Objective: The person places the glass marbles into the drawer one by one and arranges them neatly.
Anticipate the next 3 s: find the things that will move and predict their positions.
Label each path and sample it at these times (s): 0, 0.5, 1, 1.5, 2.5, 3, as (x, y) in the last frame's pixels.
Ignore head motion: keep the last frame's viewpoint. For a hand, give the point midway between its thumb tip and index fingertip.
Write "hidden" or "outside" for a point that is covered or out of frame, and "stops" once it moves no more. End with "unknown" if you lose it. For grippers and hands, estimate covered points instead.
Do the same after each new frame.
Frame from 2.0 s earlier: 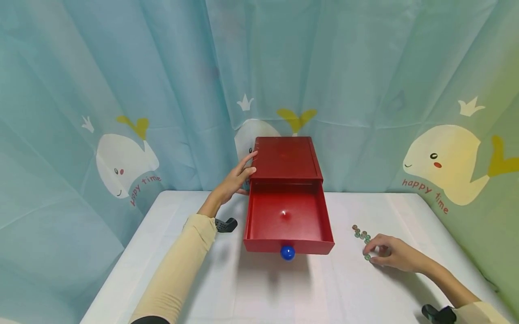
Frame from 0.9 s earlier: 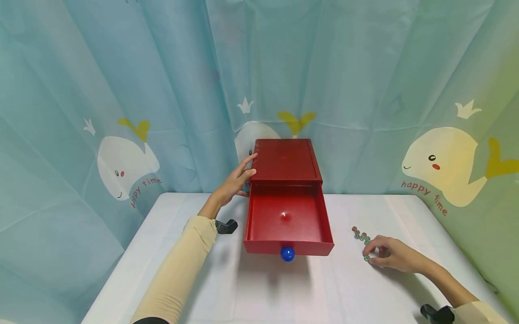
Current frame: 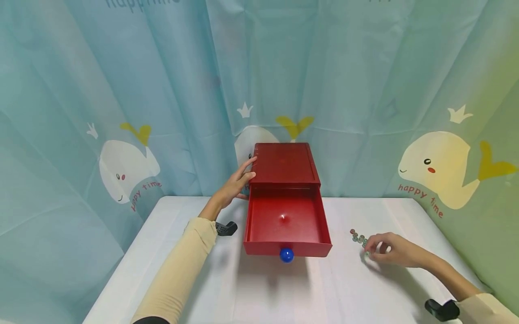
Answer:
green glass marble: (367, 254) (368, 238) (364, 217) (359, 193) (340, 175) (313, 175)
right hand: (370, 256) (369, 240) (366, 221) (362, 198) (343, 180) (314, 179)

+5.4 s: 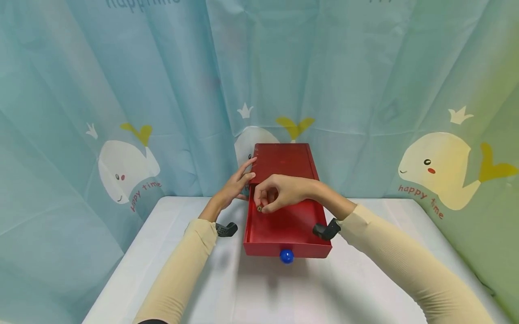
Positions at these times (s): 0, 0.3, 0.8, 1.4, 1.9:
right hand: (262, 212) (261, 212) (259, 211) (267, 205) (283, 200)

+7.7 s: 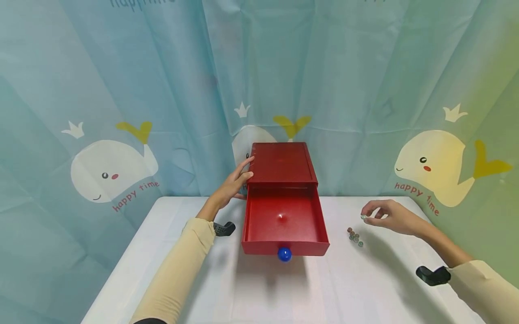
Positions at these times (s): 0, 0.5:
green glass marble: (363, 217) (357, 200)
right hand: (365, 221) (358, 205)

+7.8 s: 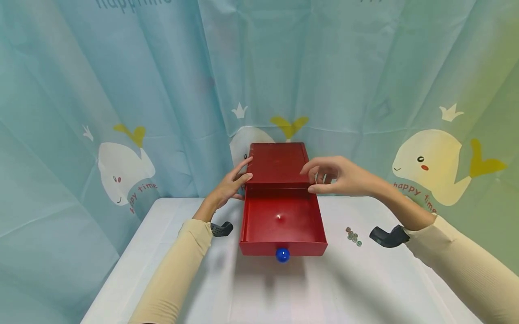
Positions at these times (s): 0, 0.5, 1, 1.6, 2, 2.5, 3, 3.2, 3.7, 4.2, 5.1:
green glass marble: (359, 244) (359, 244) (359, 244) (359, 244) (359, 244) (359, 244) (358, 241) (358, 241) (358, 240) (359, 241) (361, 231)
right hand: (307, 185) (328, 189) (339, 205) (352, 227) (358, 236) (360, 243) (360, 244) (360, 244) (361, 244) (361, 245) (363, 233)

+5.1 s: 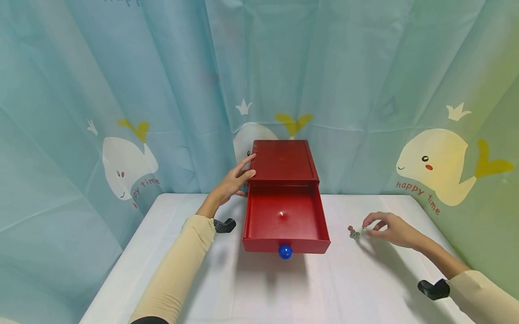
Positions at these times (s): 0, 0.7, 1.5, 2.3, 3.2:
green glass marble: (364, 229) (365, 207) (367, 173) (354, 167) (309, 170)
right hand: (366, 232) (366, 210) (369, 178) (357, 171) (312, 174)

